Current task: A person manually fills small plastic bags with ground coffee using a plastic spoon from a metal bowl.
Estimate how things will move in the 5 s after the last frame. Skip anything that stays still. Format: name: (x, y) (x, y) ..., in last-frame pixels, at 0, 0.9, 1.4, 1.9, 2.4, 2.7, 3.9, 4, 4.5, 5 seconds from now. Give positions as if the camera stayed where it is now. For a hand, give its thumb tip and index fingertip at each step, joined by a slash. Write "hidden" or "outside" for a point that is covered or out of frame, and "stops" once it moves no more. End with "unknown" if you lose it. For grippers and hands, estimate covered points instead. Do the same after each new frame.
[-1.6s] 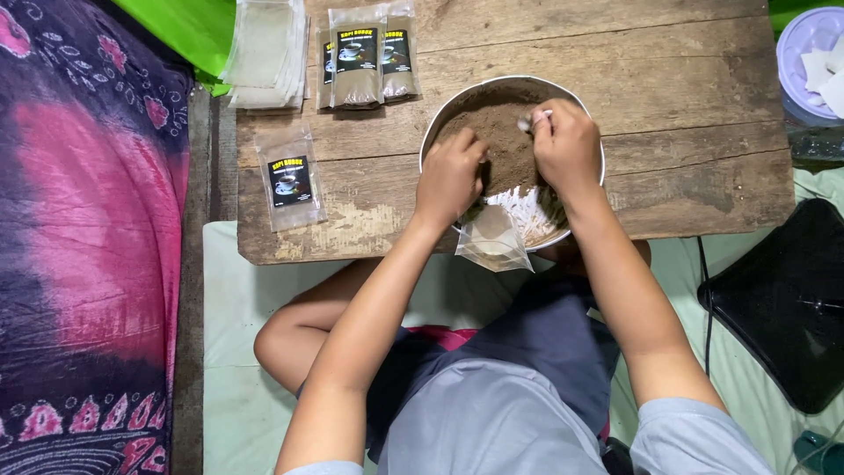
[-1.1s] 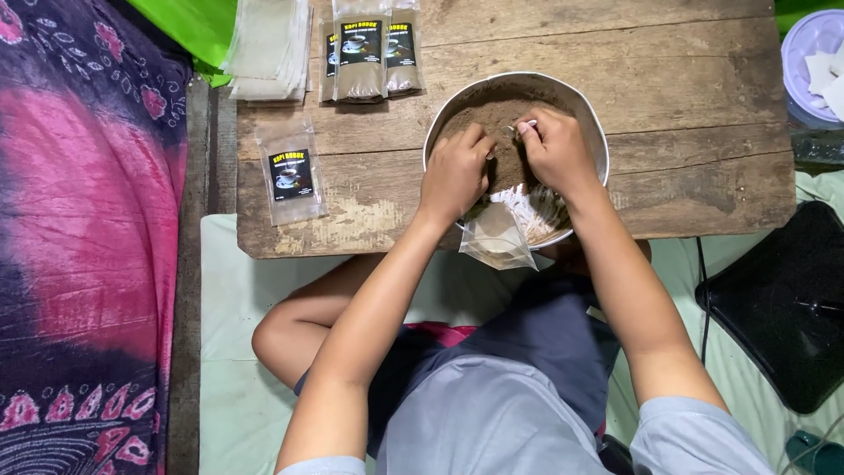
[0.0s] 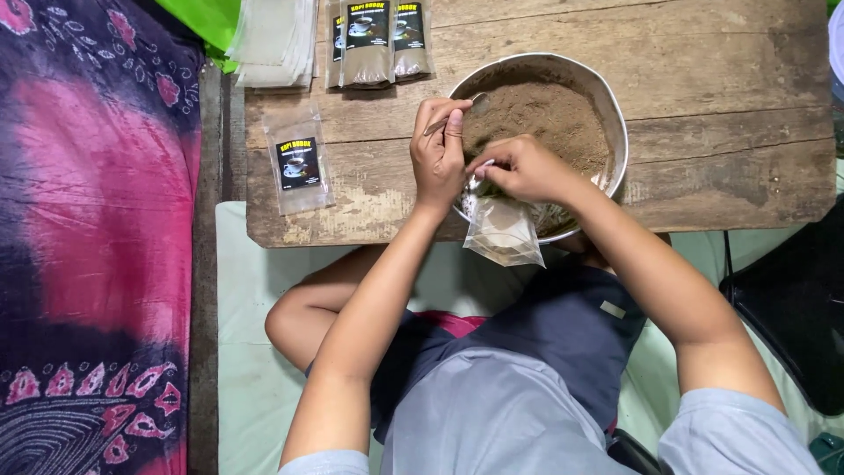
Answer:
white plastic spoon: (480, 172) (503, 135) (507, 151) (515, 142) (514, 149) (521, 137) (550, 117) (540, 124) (553, 119) (550, 117)
small metal spoon: (455, 115) (457, 113) (457, 117) (459, 118) (466, 120) (468, 122) (490, 138) (488, 140) stops
left hand: (456, 110)/(474, 105) (456, 112)/(474, 108) (459, 114)/(472, 112) (461, 114)/(476, 114) (473, 117)/(481, 116) (473, 118)/(481, 117) (489, 131)/(488, 134) (494, 135)/(489, 139) stops
right hand: (482, 172)/(473, 173) (508, 135)/(501, 134) (509, 140)/(504, 146) (517, 132)/(516, 136) (513, 140)/(514, 146) (526, 127)/(523, 132) (558, 111)/(549, 116) (544, 121)/(537, 124) (565, 115)/(553, 115) (561, 113)/(552, 115)

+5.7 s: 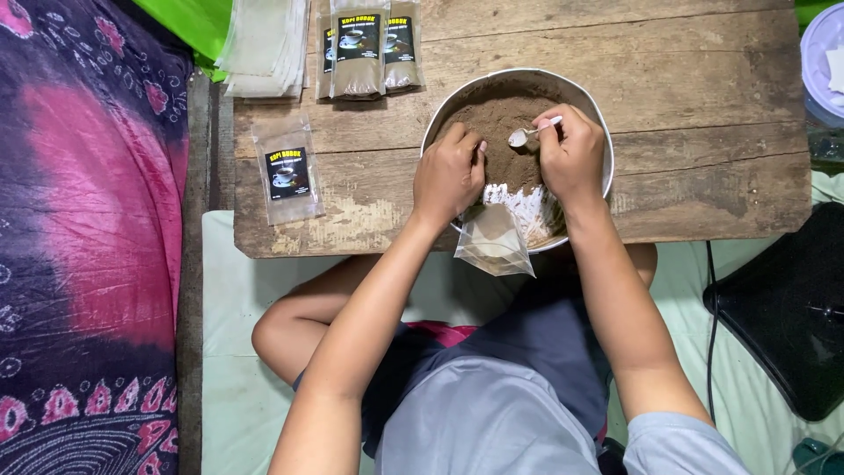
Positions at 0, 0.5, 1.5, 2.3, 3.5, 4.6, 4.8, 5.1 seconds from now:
white plastic spoon: (533, 131) (528, 137) (529, 134) (535, 131) (550, 138) (548, 264) stops
small metal spoon: (476, 154) (479, 155) (483, 155) (483, 152) (452, 157) (456, 282) stops
left hand: (481, 147)/(480, 148) (487, 148)/(486, 150) (491, 148)/(492, 150) (492, 145)/(495, 145) (449, 154)/(468, 150) (451, 281)/(469, 276) stops
right hand: (545, 124)/(534, 127) (539, 130)/(528, 132) (545, 125)/(532, 126) (550, 123)/(537, 124) (574, 130)/(560, 129) (576, 263)/(563, 257) stops

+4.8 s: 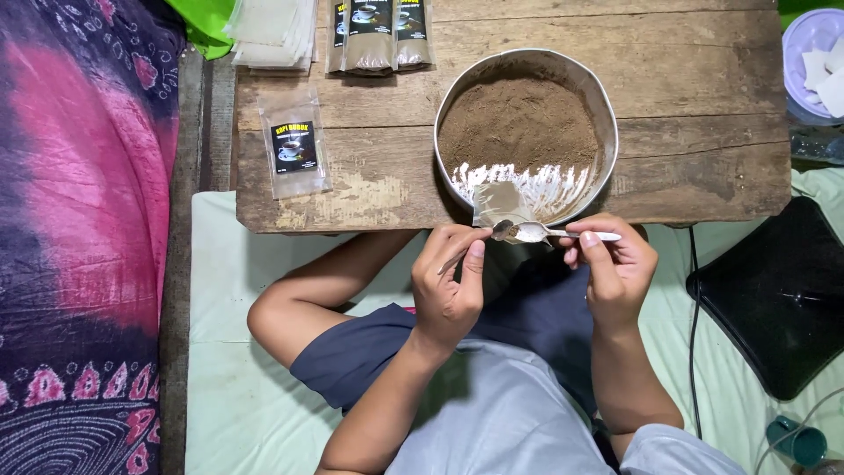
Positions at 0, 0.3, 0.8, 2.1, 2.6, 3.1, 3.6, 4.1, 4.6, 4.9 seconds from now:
white plastic spoon: (559, 234) (562, 236) (556, 238) (557, 242) (554, 245) (548, 254) (561, 246) (623, 213) (550, 107) (549, 95)
small metal spoon: (484, 239) (484, 236) (482, 234) (487, 237) (488, 240) (488, 241) (490, 245) (483, 231) (499, 132) (487, 119)
left hand: (477, 238)/(494, 232) (476, 237)/(493, 230) (478, 237)/(493, 228) (485, 241)/(500, 234) (485, 242)/(500, 235) (489, 243)/(502, 236) (490, 245)/(505, 239) (480, 243)/(488, 228) (508, 125)/(510, 122) (492, 114)/(493, 111)
right hand: (585, 233)/(572, 230) (588, 235)/(574, 232) (575, 244)/(560, 238) (581, 250)/(564, 243) (576, 254)/(562, 249) (573, 259)/(557, 255) (588, 255)/(574, 248) (650, 227)/(640, 216) (557, 98)/(553, 103) (562, 90)/(548, 94)

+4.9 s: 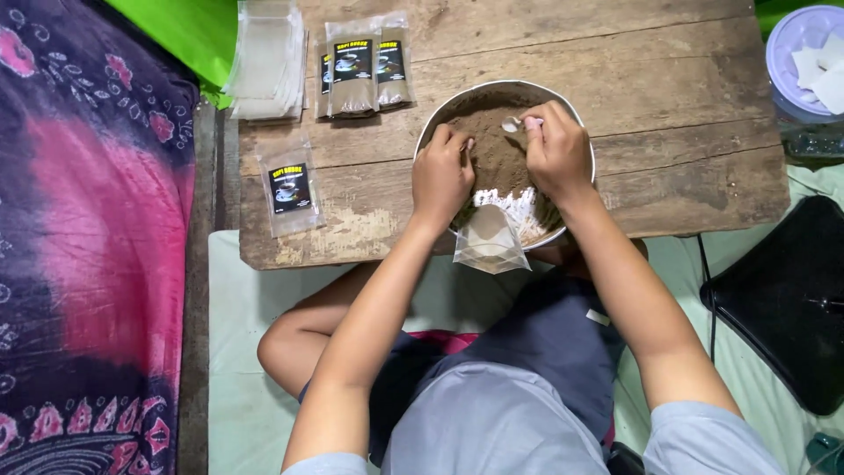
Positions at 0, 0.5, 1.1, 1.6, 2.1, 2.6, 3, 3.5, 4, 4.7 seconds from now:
white plastic spoon: (522, 123) (509, 135) (508, 136) (508, 140) (512, 142) (524, 136) (523, 136) (525, 133) (528, 130) (567, 174)
small metal spoon: (466, 150) (472, 155) (470, 160) (471, 160) (468, 158) (469, 159) (469, 159) (467, 157) (466, 159) (435, 207)
left hand: (469, 145)/(471, 142) (473, 154)/(475, 146) (465, 168)/(473, 150) (468, 162)/(474, 151) (470, 157)/(472, 152) (471, 161)/(473, 154) (470, 156)/(472, 150) (470, 153)/(471, 149) (468, 156)/(468, 150) (431, 206)/(446, 195)
right hand: (533, 118)/(521, 122) (514, 131)/(510, 132) (520, 126)/(509, 134) (514, 133)/(508, 137) (518, 134)/(515, 142) (529, 129)/(523, 135) (532, 127)/(522, 136) (537, 123)/(523, 129) (547, 117)/(531, 122) (601, 161)/(582, 164)

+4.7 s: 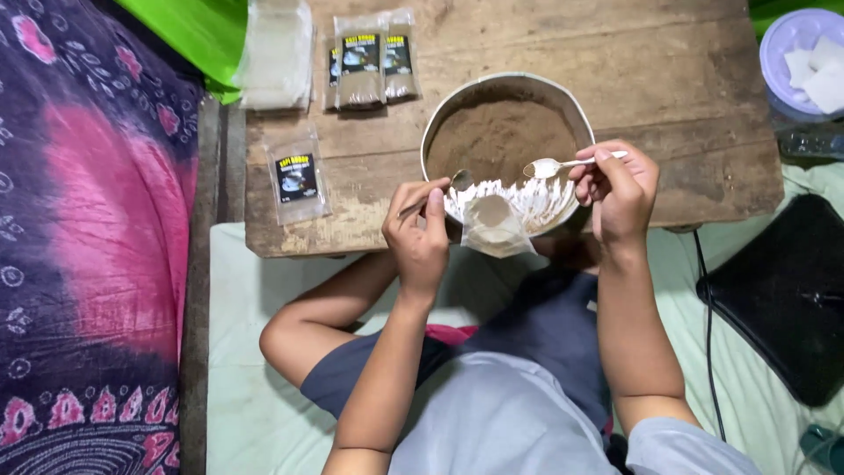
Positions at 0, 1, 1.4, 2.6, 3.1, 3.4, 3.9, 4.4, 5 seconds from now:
white plastic spoon: (570, 164) (553, 250) (551, 249) (595, 223) (503, 138) (512, 133) (537, 118) (526, 121) (526, 117)
small metal spoon: (442, 190) (465, 260) (468, 256) (452, 216) (456, 130) (467, 136) (467, 144) stops
left hand: (437, 189)/(452, 179) (461, 267)/(474, 256) (463, 264)/(476, 251) (451, 217)/(463, 209) (464, 126)/(471, 122) (472, 132)/(477, 130) (472, 137)/(476, 135) stops
right hand: (603, 150)/(584, 153) (583, 241)/(566, 242) (583, 241)/(566, 240) (621, 228)/(602, 225) (512, 135)/(503, 136) (520, 130)/(510, 132) (547, 113)/(535, 115) (531, 124)/(520, 119) (534, 133)/(525, 121)

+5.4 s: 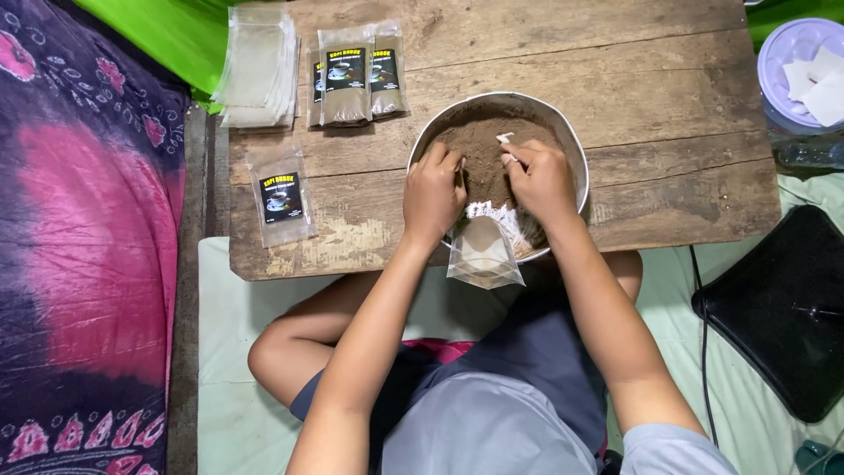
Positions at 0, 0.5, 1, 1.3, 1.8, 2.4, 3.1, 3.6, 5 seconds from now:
white plastic spoon: (505, 141) (517, 154) (514, 150) (498, 160) (510, 153) (511, 147) (509, 154) (514, 154) (530, 171)
small metal spoon: (459, 172) (461, 173) (461, 174) (461, 174) (460, 175) (462, 175) (462, 175) (462, 174) (422, 191)
left hand: (461, 164)/(462, 160) (464, 166)/(466, 162) (464, 168)/(465, 165) (464, 168)/(465, 165) (463, 170)/(464, 162) (468, 163)/(470, 163) (467, 162)/(468, 162) (467, 162)/(467, 163) (417, 192)/(432, 184)
right hand: (507, 162)/(500, 149) (520, 153)/(509, 154) (524, 147)/(510, 148) (503, 162)/(494, 163) (515, 155)/(502, 152) (521, 146)/(506, 146) (520, 150)/(505, 150) (526, 151)/(510, 152) (556, 168)/(538, 163)

